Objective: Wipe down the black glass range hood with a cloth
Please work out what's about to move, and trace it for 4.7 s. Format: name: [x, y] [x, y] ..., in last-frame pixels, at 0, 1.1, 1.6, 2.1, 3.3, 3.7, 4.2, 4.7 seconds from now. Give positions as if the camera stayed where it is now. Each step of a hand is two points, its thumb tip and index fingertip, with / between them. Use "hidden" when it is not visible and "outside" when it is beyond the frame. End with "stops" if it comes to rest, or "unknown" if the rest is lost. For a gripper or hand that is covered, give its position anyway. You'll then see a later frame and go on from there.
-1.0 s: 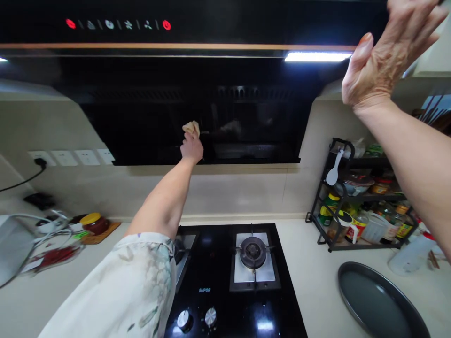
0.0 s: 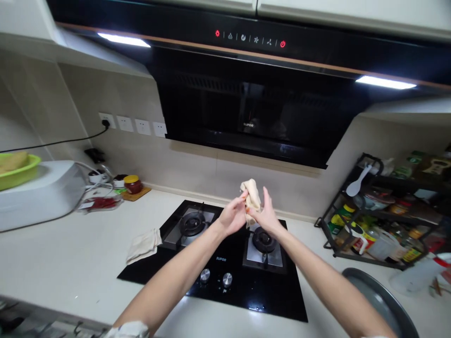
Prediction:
beige cleaning cloth: [251, 197] [294, 124] [301, 119] [310, 112] hidden [213, 140] [274, 148] [240, 93]
right hand: [244, 211]/[254, 189] [286, 137]/[285, 132] unknown

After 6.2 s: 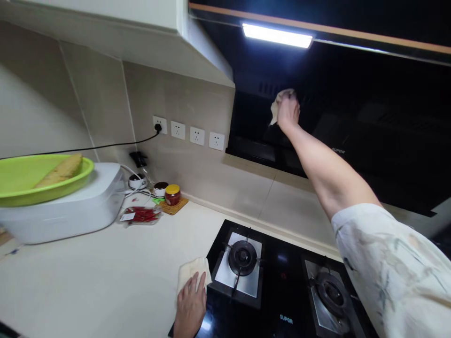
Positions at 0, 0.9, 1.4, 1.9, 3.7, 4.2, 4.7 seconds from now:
beige cleaning cloth: [280, 102] [330, 149] [366, 186] [361, 183] stops
off-white cleaning cloth: [193, 274] [193, 274] [186, 257] [223, 150] [280, 153] [270, 150] [261, 148]
left hand: [197, 288]/[204, 272] [194, 284]/[194, 270] [181, 261]/[187, 266] [224, 157]/[222, 152] [284, 148]/[281, 152] unknown
right hand: [275, 93]/[278, 90] [328, 152]/[330, 149] [357, 187]/[367, 182] [359, 186]/[362, 183] stops

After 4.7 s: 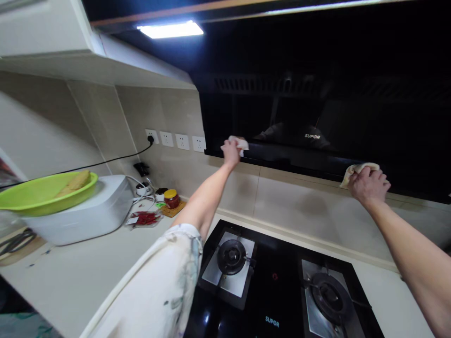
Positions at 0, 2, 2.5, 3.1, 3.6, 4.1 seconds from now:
off-white cleaning cloth: [240, 145] [322, 97] [243, 90] [270, 100] [308, 127] [302, 100]
left hand: [245, 145]/[240, 141] [303, 117]/[328, 103] [244, 102]/[247, 95] [272, 107]/[275, 100] [302, 135]/[312, 134] [299, 110]/[303, 100]

